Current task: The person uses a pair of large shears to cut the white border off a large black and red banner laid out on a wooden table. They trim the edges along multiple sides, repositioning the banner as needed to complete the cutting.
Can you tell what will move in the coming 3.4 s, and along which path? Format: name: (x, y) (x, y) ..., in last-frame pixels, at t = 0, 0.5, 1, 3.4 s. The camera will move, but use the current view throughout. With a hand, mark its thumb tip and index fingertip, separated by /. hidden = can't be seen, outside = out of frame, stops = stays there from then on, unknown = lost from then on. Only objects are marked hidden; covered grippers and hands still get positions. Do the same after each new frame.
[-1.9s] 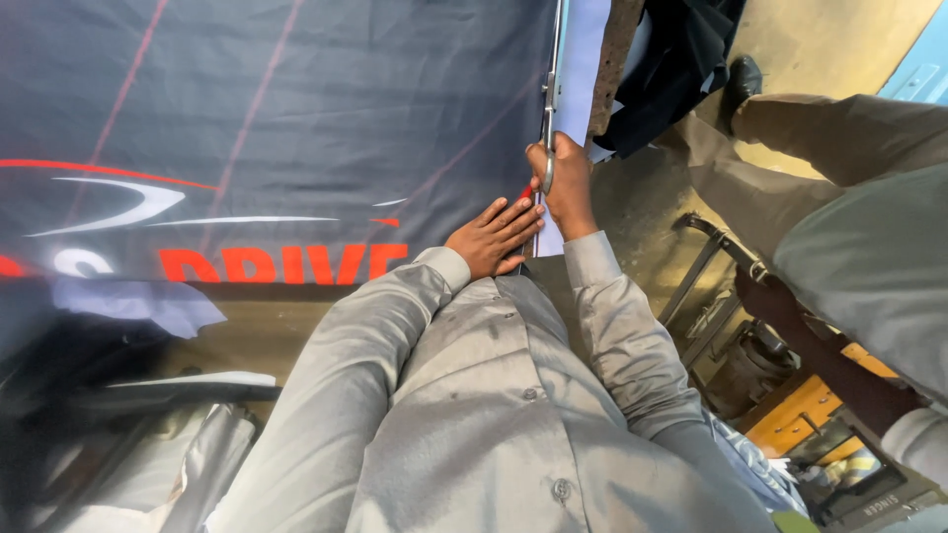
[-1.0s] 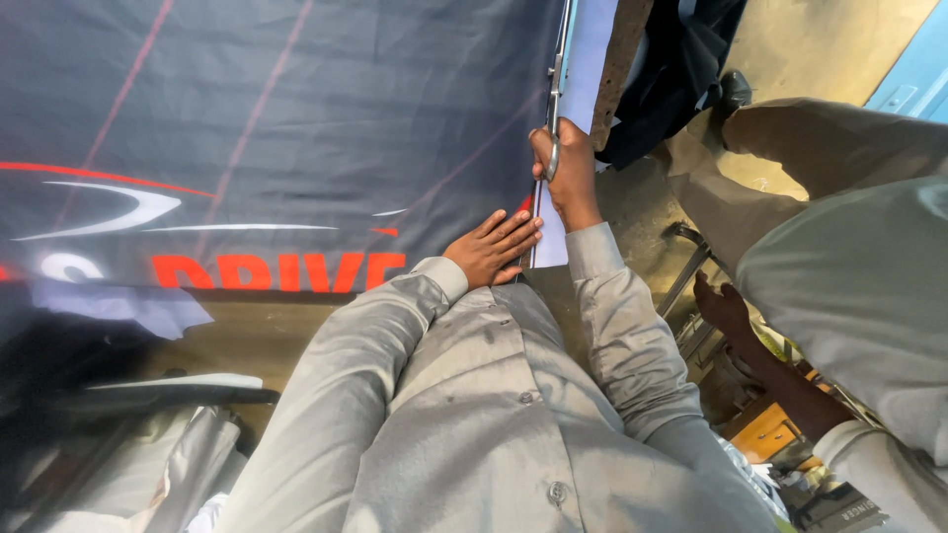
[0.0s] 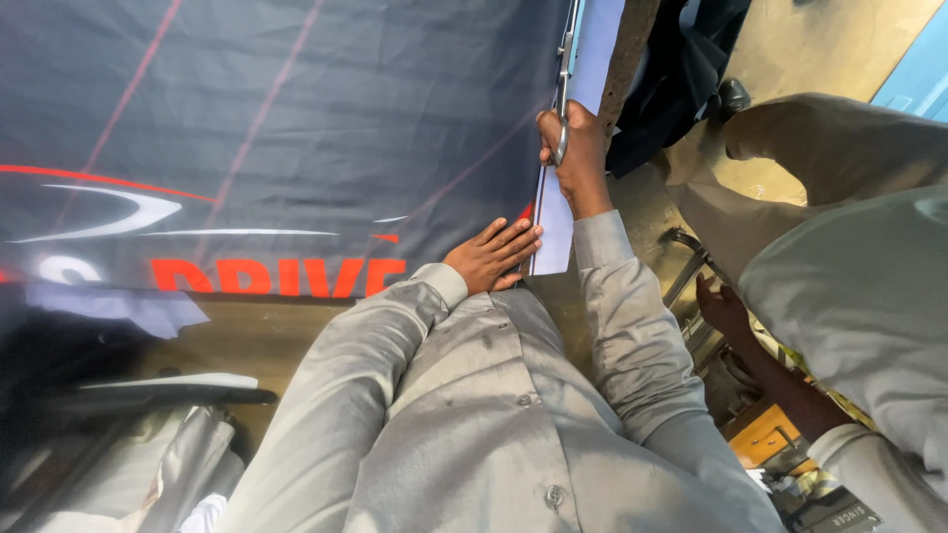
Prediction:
large metal shears: (566, 62) (570, 36) (573, 22) (578, 261)
black and red banner: (289, 147) (289, 147) (289, 147) (247, 112)
left hand: (523, 275)/(544, 242) (521, 277)/(541, 242) (521, 277)/(541, 241) outside
right hand: (538, 116)/(543, 132) (543, 81)/(558, 98) (546, 66)/(561, 83) (546, 282)/(539, 278)

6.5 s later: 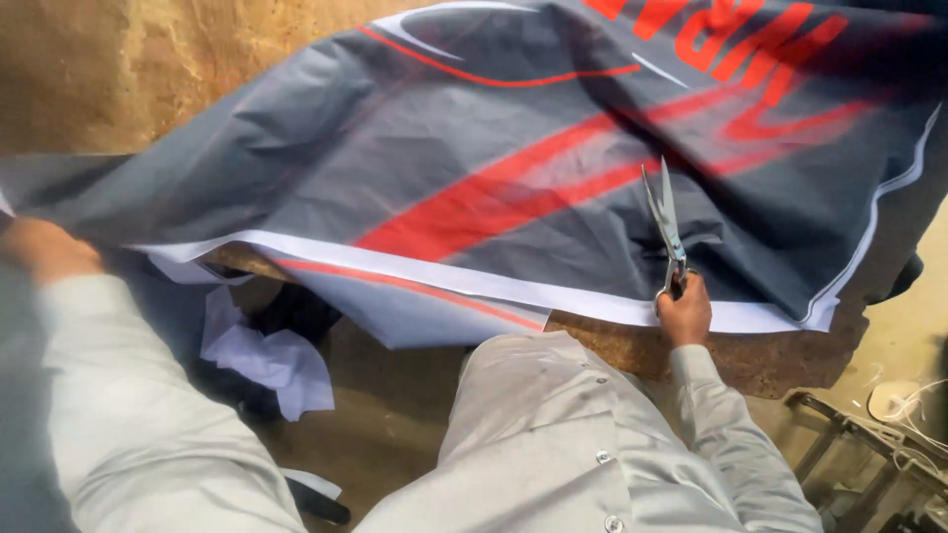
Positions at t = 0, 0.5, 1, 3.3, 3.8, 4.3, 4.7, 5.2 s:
large metal shears: (673, 244) (671, 243) (665, 242) (663, 228) (670, 222) (670, 226) (681, 226) (713, 261)
black and red banner: (563, 170) (553, 162) (594, 159) hidden (594, 118) (546, 130) (502, 141) (494, 163)
long white border strip: (474, 281) (472, 267) (489, 267) hidden (475, 190) (426, 225) (384, 256) (412, 277)
left hand: (86, 254)/(46, 246) (260, 64)/(244, 42) (375, 197)/(373, 198) unknown
right hand: (665, 291)/(679, 274) (664, 291)/(681, 277) (655, 285)/(674, 272) (654, 269)/(673, 258) (661, 265)/(681, 253) (660, 273)/(680, 255) (672, 274)/(683, 263) (699, 305)/(713, 292)

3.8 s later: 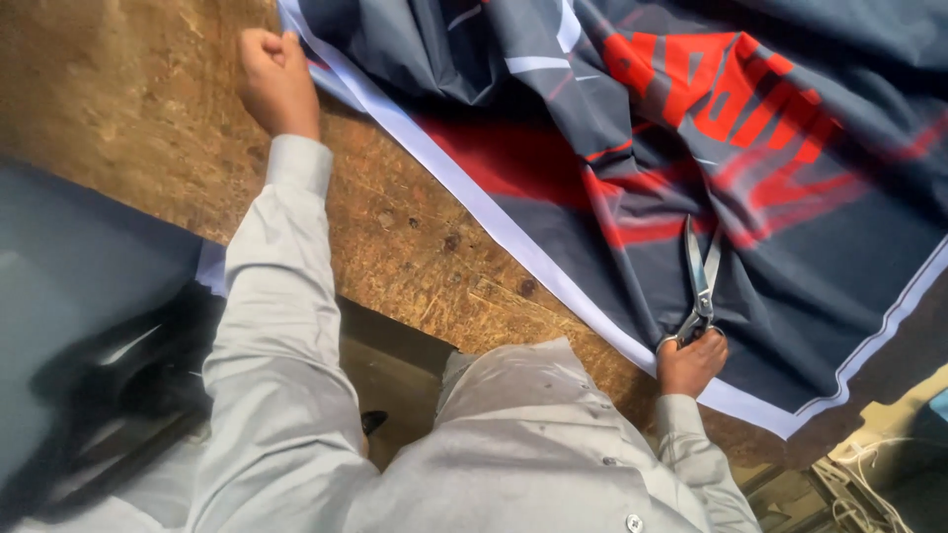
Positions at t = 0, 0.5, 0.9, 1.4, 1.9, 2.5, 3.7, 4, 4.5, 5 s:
large metal shears: (702, 301) (700, 299) (712, 304) (734, 346) (742, 390) (775, 457) (824, 520) (882, 450) outside (927, 217)
black and red banner: (652, 163) (597, 174) (545, 185) (528, 182) (547, 162) (559, 217) (753, 240) (771, 226) (796, 261) (794, 272)
long white border strip: (504, 232) (444, 264) (393, 291) (419, 288) (452, 282) (498, 279) (603, 300) (626, 308) (628, 343) (642, 356)
right hand: (679, 341)/(703, 336) (675, 344)/(702, 334) (688, 351)/(702, 343) (705, 386)/(724, 377) (704, 421)/(718, 418) (737, 487)/(737, 485) outside (884, 488)/(882, 486) outside (905, 247)/(928, 247)

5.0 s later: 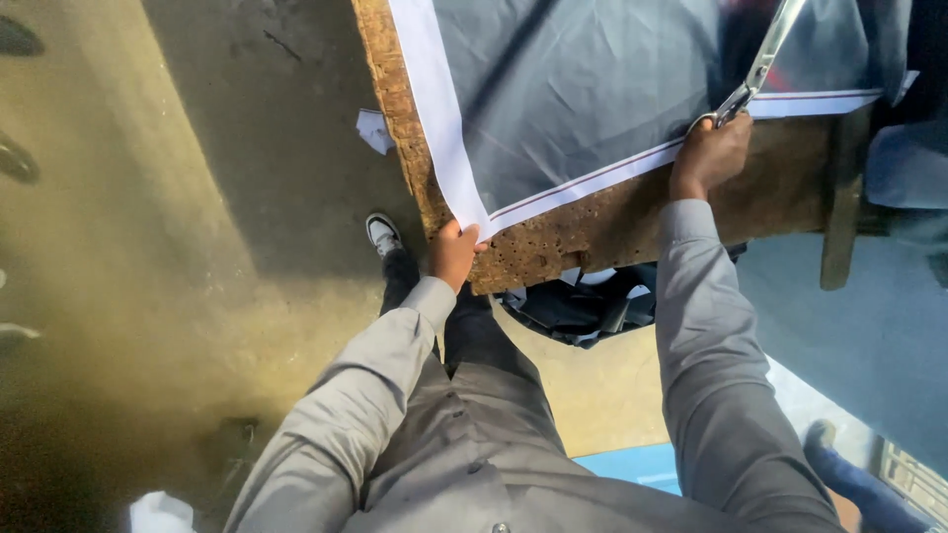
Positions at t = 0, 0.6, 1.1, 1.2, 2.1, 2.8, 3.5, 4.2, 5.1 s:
large metal shears: (755, 77) (770, 150) (578, 322) (554, 344) (510, 311) (510, 314) (508, 309) (503, 293) (497, 268)
black and red banner: (637, 74) (641, 103) (630, 154) (627, 161) (601, 187) stops
long white border strip: (437, 111) (446, 139) (458, 172) (459, 179) (461, 200) (461, 206) stops
left hand: (475, 226)/(473, 221) (474, 247)/(477, 260) (496, 256)/(495, 260) (495, 256)/(496, 260) (490, 262)/(490, 266) (488, 261)/(490, 267) (488, 262)/(490, 266) (488, 262)/(489, 268) (485, 262)/(485, 273)
right hand: (714, 117)/(729, 120) (726, 182)/(727, 181) (574, 359)/(575, 373) (560, 385)/(559, 392) (501, 357)/(510, 361) (503, 358)/(509, 364) (500, 354)/(507, 359) (498, 339)/(504, 344) (489, 316)/(497, 323)

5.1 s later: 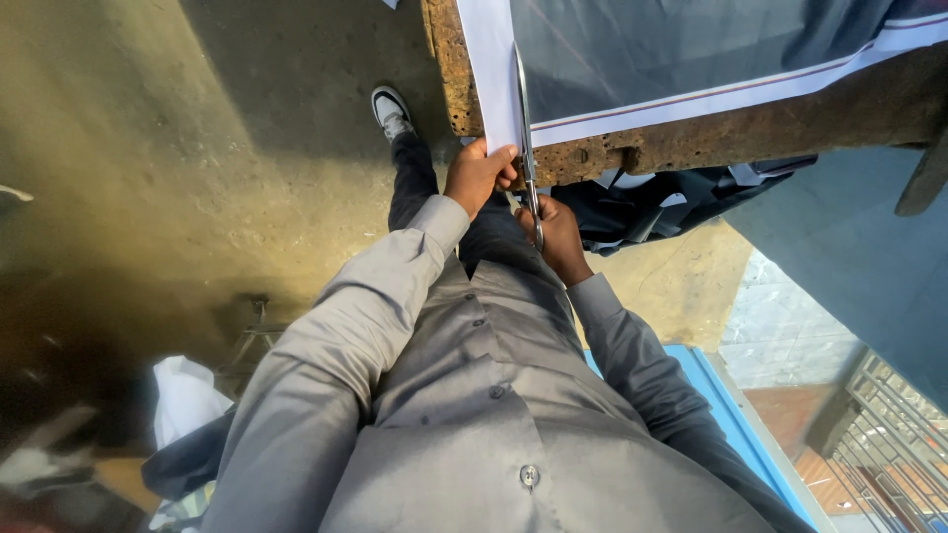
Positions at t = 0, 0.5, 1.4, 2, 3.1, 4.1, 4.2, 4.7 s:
large metal shears: (529, 155) (525, 126) (520, 93) (518, 60) (509, 11) outside outside outside
long white border strip: (492, 74) (492, 74) (488, 74) (488, 76) (481, 64) (480, 55) (479, 54) (478, 47)
right hand: (513, 212)/(521, 220) (508, 182)/(517, 189) (499, 150)/(507, 160) (506, 124)/(511, 127) (497, 70)/(507, 71) (481, 1)/(499, 8) stops

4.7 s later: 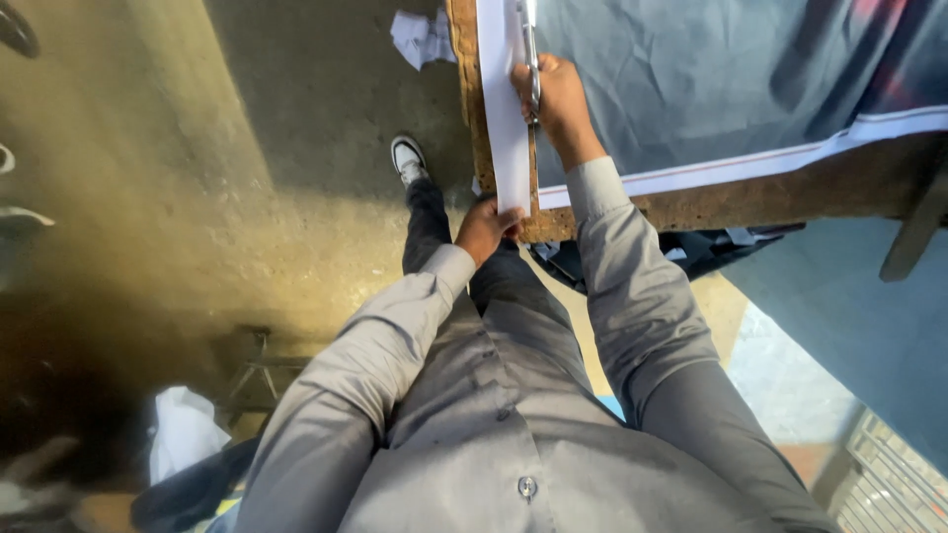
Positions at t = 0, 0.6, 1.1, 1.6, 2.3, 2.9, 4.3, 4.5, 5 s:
large metal shears: (529, 37) (530, 8) outside outside outside outside outside outside outside
long white border strip: (505, 111) (505, 102) (504, 91) (503, 81) (498, 56) (494, 7) outside outside outside
left hand: (524, 206)/(523, 211) (522, 209)/(521, 219) (520, 212)/(521, 221) (519, 210)/(520, 218) (516, 208)/(521, 209) (384, 98)/(386, 96) outside outside outside
right hand: (515, 71)/(529, 79) (511, 33)/(527, 40) outside/(524, 1) outside outside outside outside outside outside

